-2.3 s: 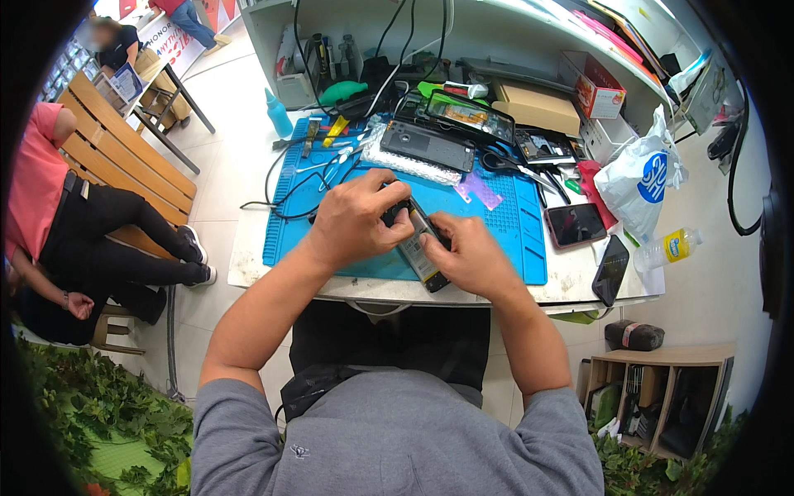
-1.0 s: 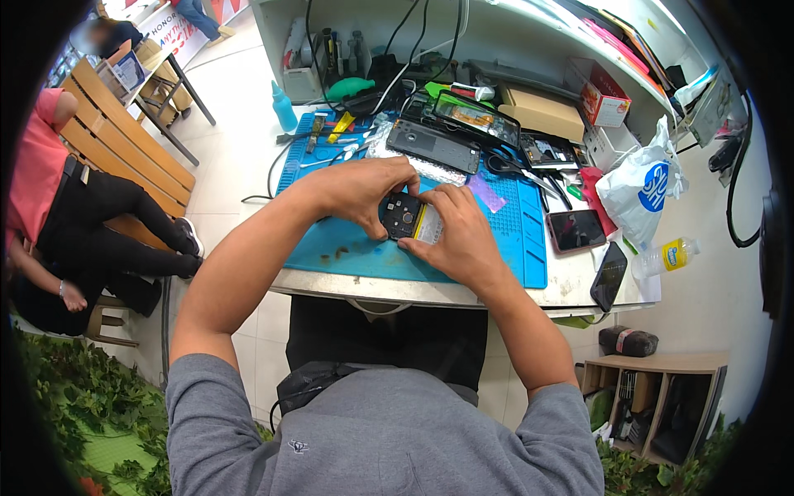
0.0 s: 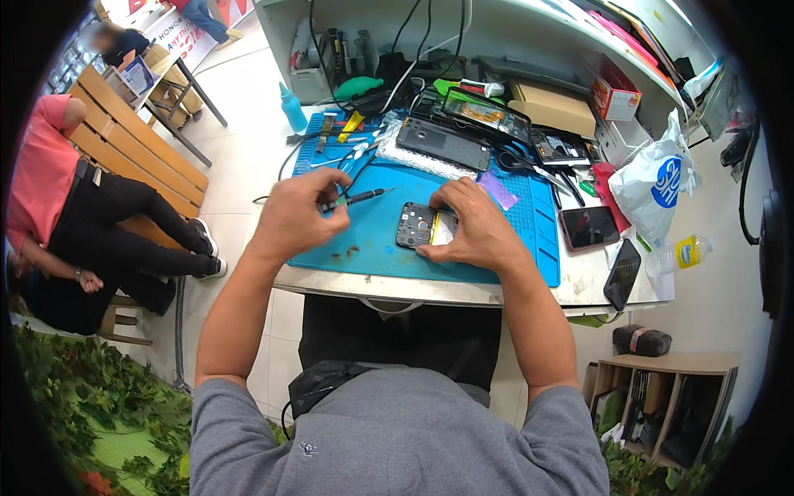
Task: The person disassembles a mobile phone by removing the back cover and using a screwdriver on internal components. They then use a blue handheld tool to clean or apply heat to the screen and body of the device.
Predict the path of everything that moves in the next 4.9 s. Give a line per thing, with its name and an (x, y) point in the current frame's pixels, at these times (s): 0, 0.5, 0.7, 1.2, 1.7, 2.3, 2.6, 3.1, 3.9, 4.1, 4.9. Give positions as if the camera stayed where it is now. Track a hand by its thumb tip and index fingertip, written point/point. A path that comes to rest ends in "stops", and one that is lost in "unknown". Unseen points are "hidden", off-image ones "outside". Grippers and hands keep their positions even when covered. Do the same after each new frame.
small black motherboard cover: (414, 226) (413, 226) (413, 227) (414, 227) (414, 229) (415, 226) (415, 227) (414, 228) (414, 226) (416, 224) (435, 174)
black and green precision screwdriver: (356, 198) (375, 182) (392, 185) (402, 190) (408, 187) (413, 182) (408, 184) (406, 187) (401, 186) (386, 185) (338, 148)
left hand: (343, 205)/(343, 186) (381, 177)/(366, 130) (402, 190)/(395, 138) (408, 195)/(420, 149) (415, 201)/(433, 160) (414, 197)/(434, 153) (415, 197)/(430, 152) (417, 203)/(435, 154) (410, 206)/(422, 151) (397, 195)/(389, 137) (335, 139)/(302, 109)
right hand: (426, 250)/(437, 210) (426, 250)/(435, 210) (426, 250)/(435, 209) (425, 251)/(435, 210) (426, 250)/(436, 211) (427, 252)/(437, 210) (426, 252)/(437, 209) (426, 251)/(438, 210) (428, 253)/(438, 204) (426, 251)/(438, 203) (451, 162)/(455, 165)

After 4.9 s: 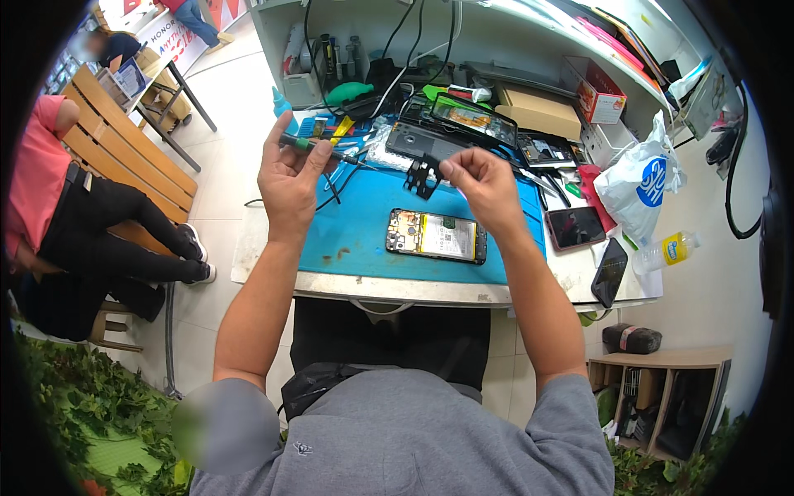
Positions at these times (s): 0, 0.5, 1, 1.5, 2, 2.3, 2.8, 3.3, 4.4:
opened smartphone with exposed battery: (435, 236) (435, 236) (435, 236) (435, 236) (432, 236) (435, 235) (424, 235) stops
small black motherboard cover: (423, 177) (406, 139) stops
black and green precision screwdriver: (329, 153) (332, 154) (343, 156) (329, 153) (353, 201) (363, 197) hidden hidden hidden
left hand: (326, 144)/(294, 114) (334, 148)/(302, 118) (342, 148)/(311, 117) (330, 147)/(298, 119) (368, 195)/(354, 137) (371, 208)/(374, 161) (381, 145)/(395, 141) (395, 150)/(398, 143) (394, 153)/(402, 151)
right hand: (439, 165)/(442, 168) (420, 163)/(417, 153) (386, 181)/(397, 177) (437, 145)/(439, 137) (431, 252)/(437, 211) (430, 258)/(437, 211) (420, 259)/(435, 216) (414, 260)/(432, 222) (413, 256)/(430, 219)

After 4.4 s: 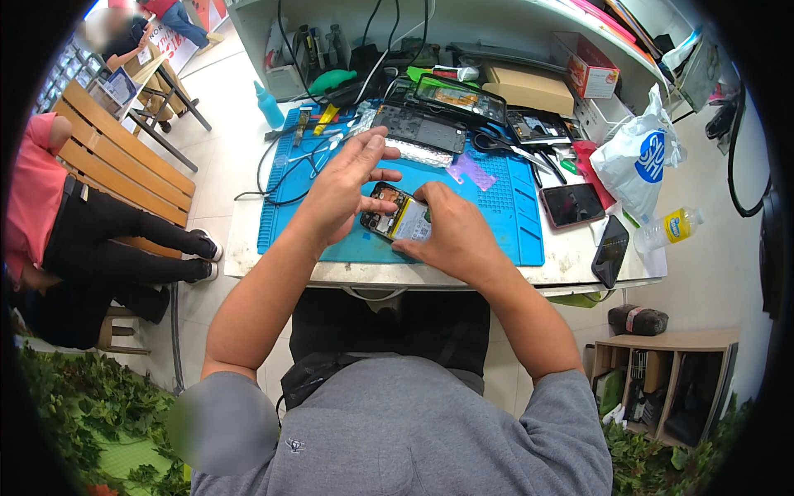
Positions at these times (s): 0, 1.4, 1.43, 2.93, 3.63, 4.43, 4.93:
opened smartphone with exposed battery: (407, 219) (389, 194) stops
left hand: (376, 136)/(387, 133) (396, 210)/(394, 200) (397, 211)/(394, 201) (400, 211)/(400, 198) (395, 205)/(395, 197) (382, 187)/(364, 170) (410, 196)/(405, 209)
right hand: (403, 240)/(419, 201) (411, 209)/(421, 208) (413, 207)/(423, 206) (420, 205)/(429, 196) (421, 200)/(431, 198) (423, 207)/(416, 201) (418, 220)/(422, 209)

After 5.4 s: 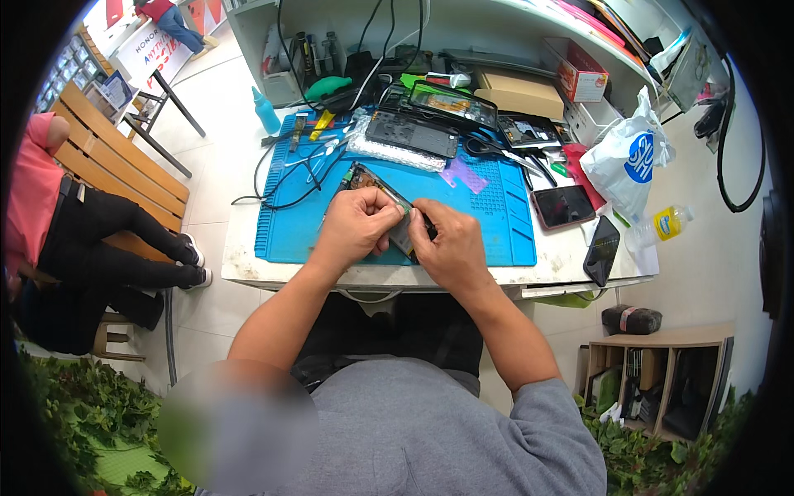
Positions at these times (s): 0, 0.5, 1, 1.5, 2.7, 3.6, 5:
opened smartphone with exposed battery: (390, 211) (397, 211) (405, 209) (414, 195) (411, 193) (397, 197) (427, 193)
left hand: (403, 207)/(397, 219) (419, 219)/(406, 221) (423, 226)/(410, 227) (421, 226)/(416, 227) (425, 196)/(423, 220) (412, 214)/(416, 238) (373, 167)/(375, 193)
right hand: (412, 215)/(415, 211) (414, 195)/(408, 205) (421, 197)/(399, 196) (420, 199)/(401, 180) (417, 171)/(406, 209) (402, 186)/(394, 186) (444, 161)/(415, 185)

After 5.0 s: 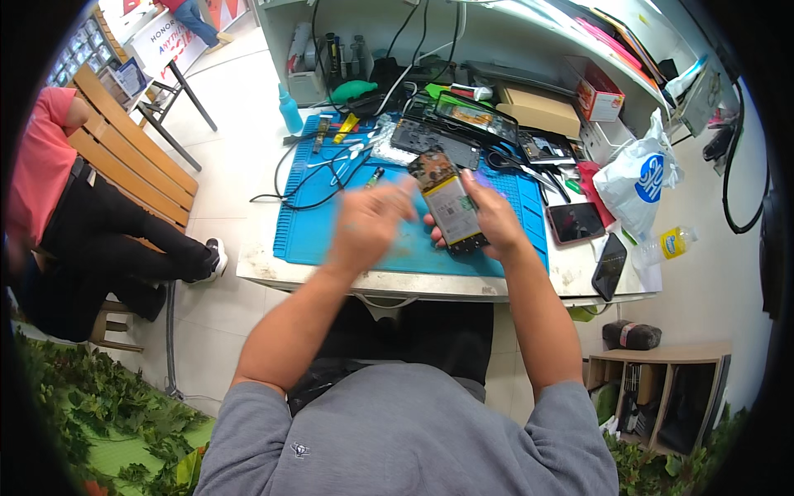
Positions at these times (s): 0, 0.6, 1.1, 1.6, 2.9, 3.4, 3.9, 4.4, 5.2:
opened smartphone with exposed battery: (448, 202) (434, 205) (421, 216) hidden (420, 216) (421, 214) (425, 208) (427, 206) (429, 204)
light blue squeeze bottle with needle tip: (289, 112) (277, 100) (379, 185) (388, 197) (398, 192) (407, 198) (423, 218) (423, 230) (419, 239)
left hand: (400, 174)/(399, 200) (291, 107)/(274, 102) (370, 204)/(373, 170) (376, 209)/(380, 181) (382, 205)/(384, 177) (393, 213)/(392, 186) (418, 228)/(395, 214) (421, 240)/(401, 224) (420, 248)/(406, 225)
right hand: (467, 172)/(436, 194) (464, 181)/(416, 183) (454, 189)/(403, 193) unknown

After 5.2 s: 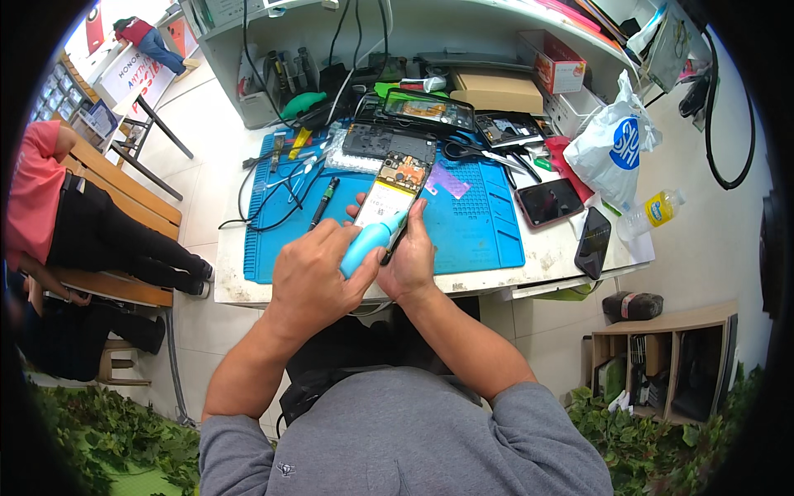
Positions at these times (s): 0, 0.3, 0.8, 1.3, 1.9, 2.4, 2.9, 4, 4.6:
opened smartphone with exposed battery: (390, 206) (391, 206) (432, 212) (451, 209) (443, 201) (442, 201) hidden (439, 201) (439, 201)
light blue squeeze bottle with needle tip: (367, 246) (357, 244) (307, 224) (289, 217) (405, 234) (416, 229) (413, 230) (396, 251) (381, 270)
left hand: (377, 253)/(361, 232) (368, 251)/(352, 231) (317, 233)/(303, 221) (290, 222)/(282, 217) (415, 240)/(400, 221) (425, 235)/(409, 218) (426, 238)/(408, 216) (408, 257)/(394, 241) (392, 275)/(378, 259)
right hand: (426, 201)/(376, 185) (427, 200)/(379, 183) (472, 207)/(427, 186) (489, 205)/(446, 181) (478, 205)/(434, 178) (478, 205)/(432, 179) unknown

